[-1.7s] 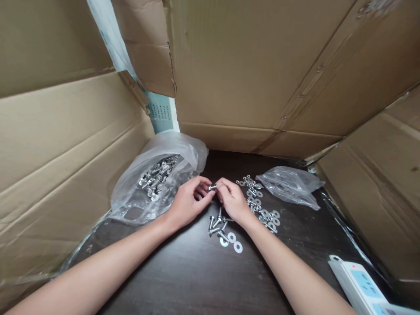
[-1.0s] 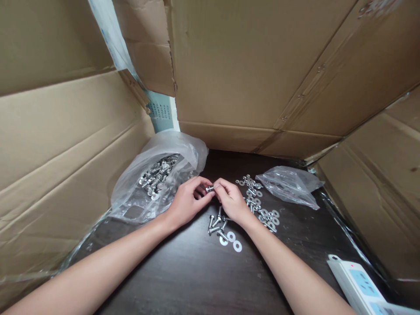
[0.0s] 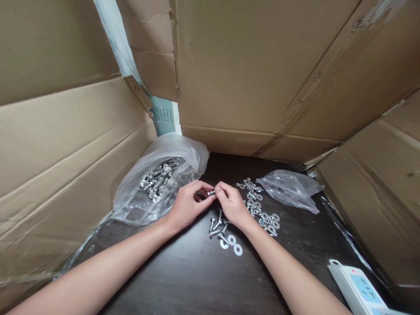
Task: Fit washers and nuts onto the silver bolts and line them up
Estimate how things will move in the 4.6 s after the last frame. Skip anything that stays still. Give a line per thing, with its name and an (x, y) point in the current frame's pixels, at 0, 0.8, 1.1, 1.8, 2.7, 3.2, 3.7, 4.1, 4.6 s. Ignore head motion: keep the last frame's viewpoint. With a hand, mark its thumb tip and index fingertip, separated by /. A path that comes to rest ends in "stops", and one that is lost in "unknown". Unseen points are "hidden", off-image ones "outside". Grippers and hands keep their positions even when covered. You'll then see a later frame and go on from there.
right hand: (214, 187)/(217, 198) (217, 186)/(219, 196) (213, 187)/(216, 198) (217, 186)/(219, 196) (216, 196)/(217, 194) (215, 198)/(218, 203) (215, 196)/(225, 205) (213, 191)/(223, 203) (212, 192)/(219, 202)

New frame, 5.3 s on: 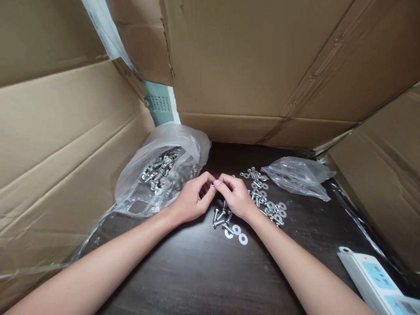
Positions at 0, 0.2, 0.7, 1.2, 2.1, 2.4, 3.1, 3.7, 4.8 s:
silver bolt with nut: (212, 186) (214, 180) (214, 183) (213, 186) (211, 185) (214, 180) (211, 184) (212, 181) (219, 179)
left hand: (218, 188)/(217, 190) (215, 184)/(213, 185) (215, 185)/(214, 186) (217, 188)/(216, 190) (216, 187)/(216, 188) (215, 183)/(214, 184) (216, 186)/(214, 186) (216, 184)/(214, 184) (220, 188)/(218, 175)
right hand: (214, 182)/(222, 194) (213, 183)/(223, 194) (214, 183)/(223, 194) (213, 182)/(222, 194) (213, 182)/(223, 194) (212, 182)/(223, 194) (212, 181)/(223, 195) (211, 182)/(223, 194) (221, 178)/(222, 183)

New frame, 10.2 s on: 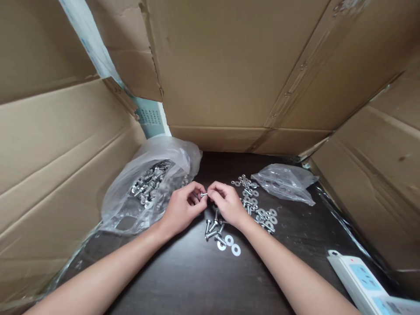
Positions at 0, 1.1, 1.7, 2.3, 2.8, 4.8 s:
silver bolt with nut: (203, 194) (204, 194) (204, 192) (205, 193) (204, 194) (209, 187)
right hand: (208, 191)/(208, 198) (214, 194)/(210, 197) (222, 192)/(214, 196) (210, 197)/(210, 202) (210, 196)/(210, 201) (211, 181)/(215, 195)

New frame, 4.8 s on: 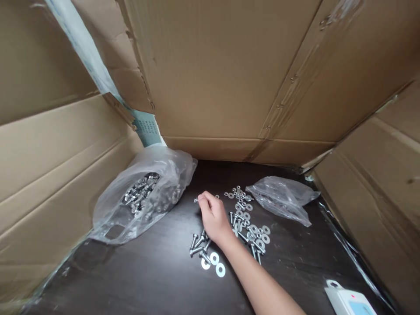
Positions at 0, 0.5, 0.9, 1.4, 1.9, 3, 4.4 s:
right hand: (200, 194)/(203, 209) (199, 194)/(202, 209) (201, 192)/(204, 204) (198, 195)/(203, 207) (196, 196)/(200, 209) (199, 202)/(203, 215) (199, 206)/(203, 215)

